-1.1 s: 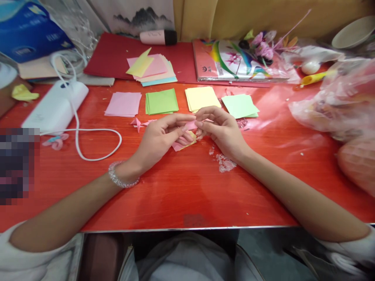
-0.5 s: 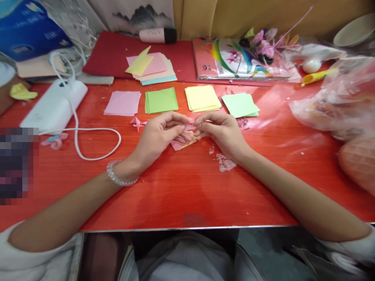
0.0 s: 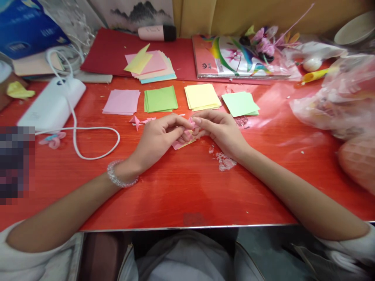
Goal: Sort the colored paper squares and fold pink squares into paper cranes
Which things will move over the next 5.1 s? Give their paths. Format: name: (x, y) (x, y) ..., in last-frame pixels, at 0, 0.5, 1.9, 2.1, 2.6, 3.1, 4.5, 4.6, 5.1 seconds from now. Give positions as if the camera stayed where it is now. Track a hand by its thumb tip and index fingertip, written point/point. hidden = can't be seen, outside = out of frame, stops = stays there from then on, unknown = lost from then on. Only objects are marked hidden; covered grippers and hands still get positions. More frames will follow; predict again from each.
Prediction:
left hand: (187, 128)/(192, 128) (189, 130)/(193, 128) (189, 129)/(191, 120) (190, 131)/(192, 122) (188, 121)/(186, 123) (187, 126)/(187, 123) (186, 132)/(191, 134) (187, 132)/(190, 134) (192, 126)/(186, 133)
right hand: (195, 120)/(193, 121) (193, 123)/(190, 125) (193, 123)/(193, 121) (192, 125)/(195, 123) (191, 127)/(193, 120) (195, 125)/(195, 120) (193, 125)/(191, 121) stops

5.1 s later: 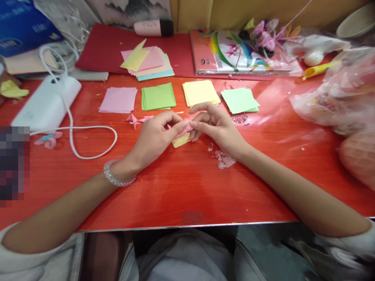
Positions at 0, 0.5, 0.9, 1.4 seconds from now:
right hand: (190, 123)/(190, 115) (191, 122)/(193, 129) stops

